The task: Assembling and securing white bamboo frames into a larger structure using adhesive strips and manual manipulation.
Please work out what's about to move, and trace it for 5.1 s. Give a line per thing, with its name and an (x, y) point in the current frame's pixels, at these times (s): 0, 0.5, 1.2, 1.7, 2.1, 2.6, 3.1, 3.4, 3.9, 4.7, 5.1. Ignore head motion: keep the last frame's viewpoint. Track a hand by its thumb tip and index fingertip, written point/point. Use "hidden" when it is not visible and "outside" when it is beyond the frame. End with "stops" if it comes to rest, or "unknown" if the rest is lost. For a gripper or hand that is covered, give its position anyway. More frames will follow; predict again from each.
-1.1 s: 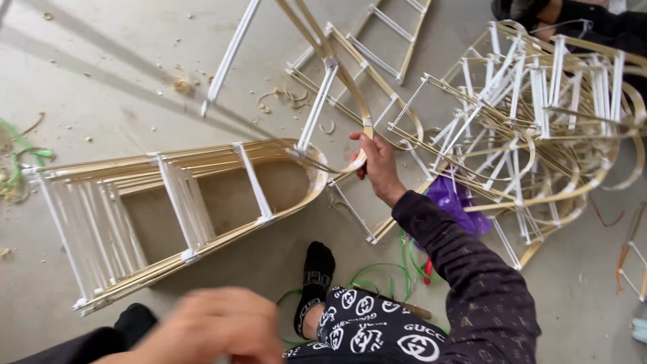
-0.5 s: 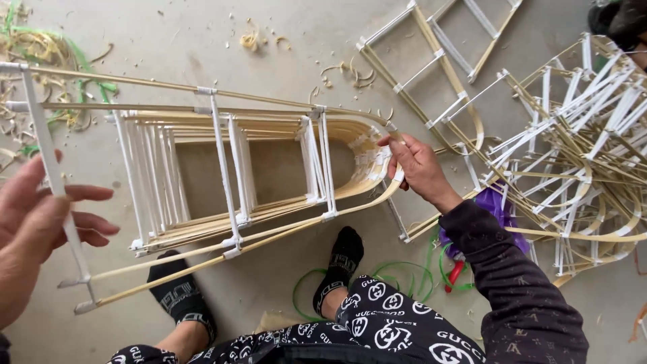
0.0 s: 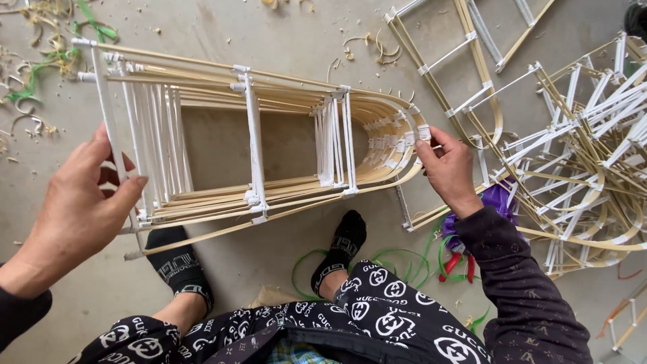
stack of arched bamboo frames: (258, 150) (258, 150) (258, 144) (252, 142) (252, 141) (257, 139) (245, 143) (239, 150) (230, 153) (127, 137) (178, 137)
left hand: (142, 177)/(130, 134) (136, 165)/(127, 105) (157, 160)/(143, 112) (157, 158)/(104, 95) (158, 165)/(109, 106) (160, 156)/(110, 97) (88, 121)/(125, 124) (136, 131)/(162, 147) (134, 131)/(157, 160) outside outside/(19, 47)
right hand: (419, 142)/(421, 127) (410, 146)/(413, 131) (404, 149)/(413, 145) (411, 145)/(414, 139) (411, 145)/(417, 138) (413, 135)/(407, 133) (429, 118)/(402, 123) (392, 137)/(376, 135) (374, 147)/(362, 148) (324, 149)/(312, 150) (324, 171)/(326, 151)

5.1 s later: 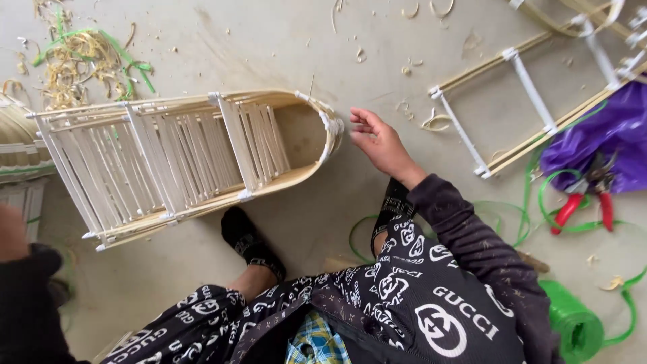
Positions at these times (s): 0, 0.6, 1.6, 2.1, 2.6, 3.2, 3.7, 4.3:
stack of arched bamboo frames: (187, 162) (189, 140) (192, 134) (187, 139) (186, 137) (187, 135) (188, 134) (194, 130)
left hand: (33, 167)/(42, 152) (319, 144)/(332, 140) (316, 141)/(341, 131) (319, 145)/(339, 139) (320, 143)/(338, 142) (315, 139)/(338, 129) (324, 135)/(338, 133) (306, 136)/(328, 110)
right hand: (352, 137)/(353, 111) (324, 162)/(336, 110) (331, 155)/(341, 99) (333, 152)/(337, 99) (337, 158)/(339, 103) (334, 156)/(342, 103) (337, 156)/(338, 106) (357, 149)/(357, 116)

